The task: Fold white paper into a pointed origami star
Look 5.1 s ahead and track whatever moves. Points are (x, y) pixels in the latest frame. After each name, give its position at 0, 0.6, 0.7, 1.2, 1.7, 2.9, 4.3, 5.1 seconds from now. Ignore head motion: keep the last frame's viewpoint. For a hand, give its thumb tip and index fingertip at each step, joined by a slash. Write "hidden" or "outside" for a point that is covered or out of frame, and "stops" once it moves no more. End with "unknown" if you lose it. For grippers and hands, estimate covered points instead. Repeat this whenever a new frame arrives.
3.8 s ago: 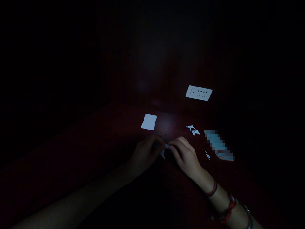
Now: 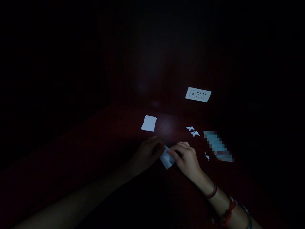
white origami paper: (167, 158) (167, 159) (166, 160) (168, 158) (168, 161) (159, 152) (165, 156) (164, 159)
left hand: (164, 147)/(166, 148) (163, 148)/(163, 152) (162, 147)/(162, 152) (164, 150)/(165, 151) (160, 155)/(159, 156) (159, 165)/(163, 162) (159, 152)/(162, 152) (160, 158)/(164, 158)
right hand: (170, 150)/(169, 153) (171, 149)/(168, 152) (170, 151)/(166, 151) (171, 150)/(167, 151) (170, 150)/(167, 151) (166, 152)/(168, 142) (171, 151)/(168, 154) (169, 154)/(167, 161)

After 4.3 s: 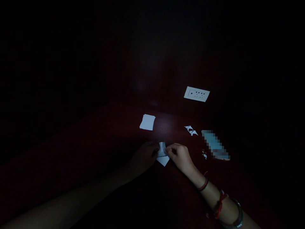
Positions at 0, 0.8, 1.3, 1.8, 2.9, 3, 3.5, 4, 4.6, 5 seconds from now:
white origami paper: (163, 155) (162, 158) stops
left hand: (157, 151)/(160, 151) (158, 157)/(162, 156) (160, 159)/(164, 158) (160, 162)/(162, 159) stops
right hand: (169, 150)/(166, 153) (167, 153)/(165, 159) (168, 153)/(165, 157) (168, 157)/(168, 160) (167, 159)/(164, 160) (167, 160)/(165, 162) (163, 159)/(165, 160) (167, 156)/(166, 161) (170, 157)/(166, 144) (169, 153)/(165, 148)

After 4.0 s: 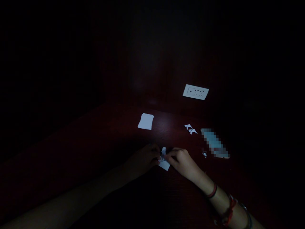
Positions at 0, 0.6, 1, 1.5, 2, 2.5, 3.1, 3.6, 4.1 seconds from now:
left hand: (159, 162)/(162, 160) (159, 162)/(161, 161) (159, 161)/(160, 161) (159, 162)/(161, 161) (160, 161)/(162, 163) (160, 161)/(162, 163) (160, 161)/(161, 162) (161, 162)/(162, 163) (160, 152)/(161, 147)
right hand: (167, 156)/(166, 161) (170, 157)/(166, 144) (168, 153)/(165, 148) (167, 150)/(167, 152) (169, 150)/(165, 149) (172, 153)/(168, 149) (170, 153)/(165, 148) (173, 151)/(168, 145) (174, 146)/(170, 149)

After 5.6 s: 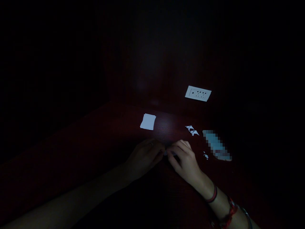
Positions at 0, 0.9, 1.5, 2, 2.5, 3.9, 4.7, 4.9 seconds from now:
left hand: (162, 152)/(163, 152) (159, 149)/(162, 151) (164, 151)/(167, 151) (163, 153)/(167, 151) (164, 152)/(166, 155) (164, 155)/(167, 158) (162, 149)/(163, 152) (162, 148)/(164, 145)
right hand: (171, 153)/(167, 154) (174, 150)/(171, 151) (174, 147)/(171, 150) (174, 149)/(169, 149) (174, 151)/(171, 154) (172, 155)/(169, 159) (180, 148)/(175, 146) (172, 151)/(171, 153)

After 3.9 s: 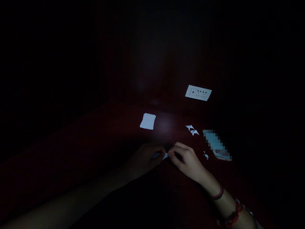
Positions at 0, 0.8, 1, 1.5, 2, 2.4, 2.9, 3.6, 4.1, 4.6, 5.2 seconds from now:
white origami paper: (162, 156) (161, 154) (162, 154) (168, 151) (167, 152) (167, 153) (166, 154) (163, 160) stops
left hand: (165, 154)/(167, 157) (162, 148)/(163, 151) (162, 147)/(164, 145) (161, 155)/(165, 149) (163, 156)/(165, 148) (166, 158)/(165, 149) (162, 152)/(167, 146) (159, 150)/(160, 148) (159, 148)/(161, 147) (160, 156)/(162, 141) (156, 161)/(165, 142)
right hand: (173, 154)/(170, 158) (180, 147)/(175, 145) (172, 151)/(171, 152) (174, 147)/(175, 150) (174, 147)/(174, 150) (174, 147)/(172, 150) (170, 151)/(170, 153) (170, 159)/(168, 163) (165, 167)/(164, 159) (165, 163)/(162, 163) (163, 163)/(161, 164)

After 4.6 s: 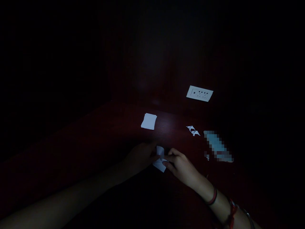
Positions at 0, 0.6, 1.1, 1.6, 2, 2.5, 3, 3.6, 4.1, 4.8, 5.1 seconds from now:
white origami paper: (160, 160) (161, 161) (160, 161) (161, 164) (162, 163) (162, 163) (159, 167) (159, 165) (166, 154) stops
left hand: (161, 156)/(163, 140) (156, 160)/(166, 142) (157, 159)/(163, 147) (160, 162)/(165, 156) (159, 160)/(165, 150) (156, 160)/(165, 153) (161, 161)/(160, 164) (157, 159)/(161, 158) (163, 154)/(166, 154) (164, 152)/(168, 150) (164, 151)/(167, 151)
right hand: (165, 163)/(163, 163) (164, 162)/(162, 164) (163, 167)/(161, 162) (162, 166)/(162, 164) (162, 160)/(163, 163) (168, 160)/(162, 152) (165, 162)/(162, 162) (165, 162)/(165, 161) (172, 154)/(168, 154) (172, 154)/(167, 150) (172, 153)/(169, 151)

